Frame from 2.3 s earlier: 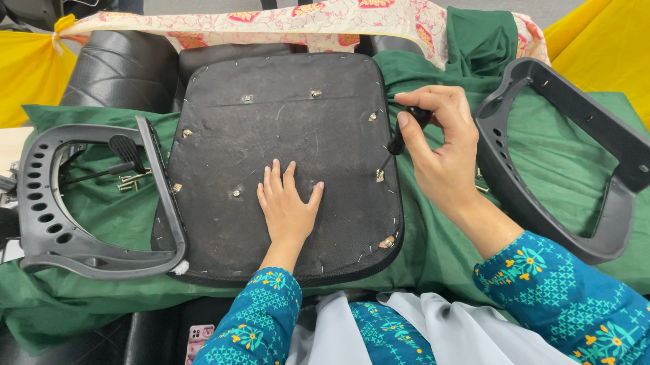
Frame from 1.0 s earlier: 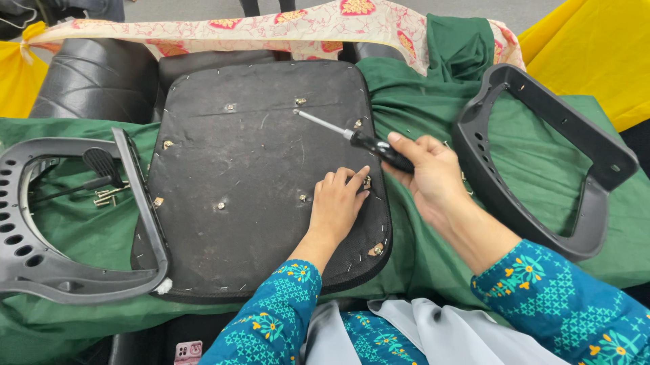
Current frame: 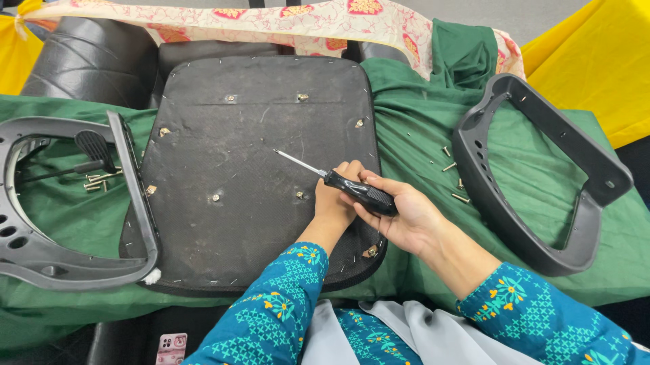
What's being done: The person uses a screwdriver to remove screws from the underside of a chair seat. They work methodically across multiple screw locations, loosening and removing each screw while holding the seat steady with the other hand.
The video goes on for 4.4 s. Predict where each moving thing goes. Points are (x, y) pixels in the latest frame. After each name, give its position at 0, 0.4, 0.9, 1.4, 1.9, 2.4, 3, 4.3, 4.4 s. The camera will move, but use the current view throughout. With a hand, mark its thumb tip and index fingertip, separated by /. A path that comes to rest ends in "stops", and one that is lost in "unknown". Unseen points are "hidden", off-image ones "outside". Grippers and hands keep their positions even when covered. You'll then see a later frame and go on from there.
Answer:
black-handled screwdriver: (334, 179) (328, 180) (330, 190) (325, 196) (344, 175) (383, 169) (368, 171) stops
left hand: (365, 178)/(360, 177) (364, 183)/(369, 180) (368, 185)/(365, 172) (371, 183)/(362, 183) (354, 184)/(350, 184) (366, 185)/(361, 181) (342, 201)/(331, 180) unknown
right hand: (375, 178)/(360, 176) (366, 180)/(353, 179) (363, 193)/(346, 189) (357, 195)/(337, 198) (358, 185)/(346, 173) (366, 184)/(374, 181) (362, 185)/(367, 177) stops

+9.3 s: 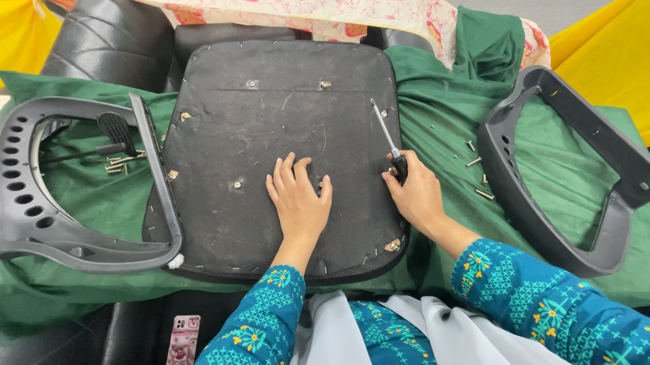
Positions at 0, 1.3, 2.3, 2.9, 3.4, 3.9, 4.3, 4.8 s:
black-handled screwdriver: (397, 159) (446, 156) (391, 148) (349, 151) (339, 152) stops
silver screw: (392, 170) (421, 173) hidden hidden hidden hidden hidden hidden
left hand: (326, 180)/(305, 161) (326, 181)/(306, 162) (325, 184)/(313, 178) (321, 178)/(317, 171) stops
right hand: (385, 174)/(394, 158) (426, 165)/(435, 159) (387, 171)/(388, 138) (351, 145)/(361, 107) (337, 146)/(344, 110) (335, 149)/(341, 113) (335, 148)/(342, 112) (330, 141)/(341, 111)

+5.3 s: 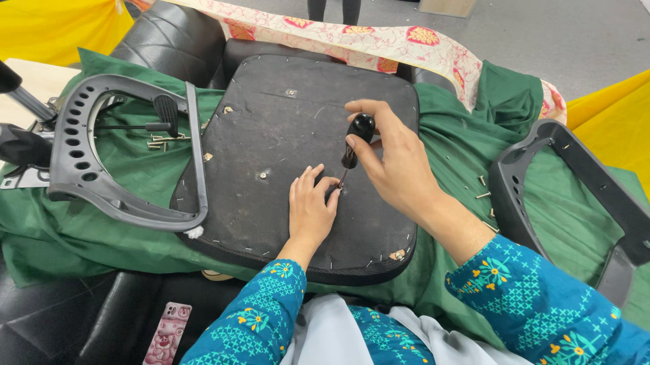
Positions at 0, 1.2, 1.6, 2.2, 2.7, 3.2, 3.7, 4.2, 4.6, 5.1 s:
black-handled screwdriver: (351, 156) (350, 156) (348, 161) (352, 160) (356, 158) (364, 162) (364, 168) (388, 136) (371, 182) (371, 184)
right hand: (349, 139)/(352, 109) (356, 133)/(353, 111) (355, 139)/(355, 123) (357, 141)/(358, 124) (357, 148)/(361, 117) (365, 148)/(374, 114) (362, 158)/(375, 121) (421, 133)/(434, 137) (388, 190)/(384, 177) (383, 195)/(376, 181)

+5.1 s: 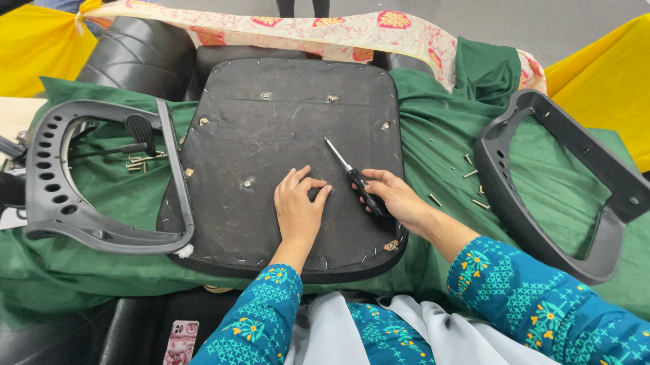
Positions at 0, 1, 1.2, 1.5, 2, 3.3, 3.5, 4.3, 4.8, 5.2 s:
black-handled screwdriver: (355, 176) (354, 178) (354, 178) (354, 178) (354, 178) (353, 178) (353, 179) (345, 165) (342, 168) (338, 168)
right hand: (368, 186)/(361, 173) (368, 188)/(361, 175) (368, 188)/(361, 176) (368, 188)/(361, 176) (367, 188)/(358, 178) (367, 189)/(358, 179) (367, 189)/(359, 179) (346, 153)/(357, 126) (340, 159)/(351, 135) (334, 158)/(346, 133)

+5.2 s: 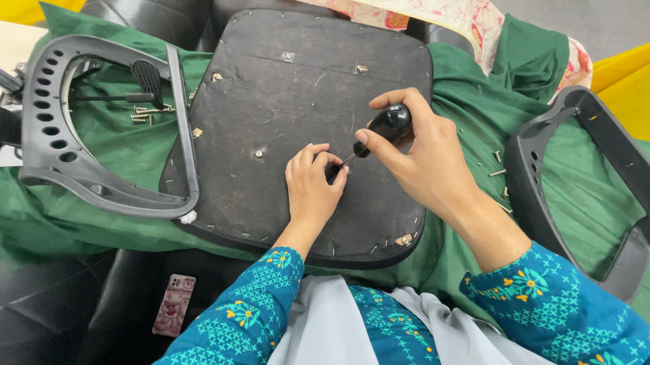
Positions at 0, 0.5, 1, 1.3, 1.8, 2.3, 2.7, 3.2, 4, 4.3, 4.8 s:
black-handled screwdriver: (364, 147) (370, 143) (366, 133) (361, 124) (352, 125) (350, 125) (347, 129) (347, 129) stops
right hand: (360, 135)/(378, 108) (368, 128)/(384, 103) (369, 99)/(384, 85) (367, 89)/(389, 51) (354, 88)/(363, 60) (351, 85)/(358, 69) (342, 96)/(346, 78) (348, 100)/(352, 77) (355, 101)/(355, 79) (349, 108)/(352, 86) (349, 109)/(353, 84)

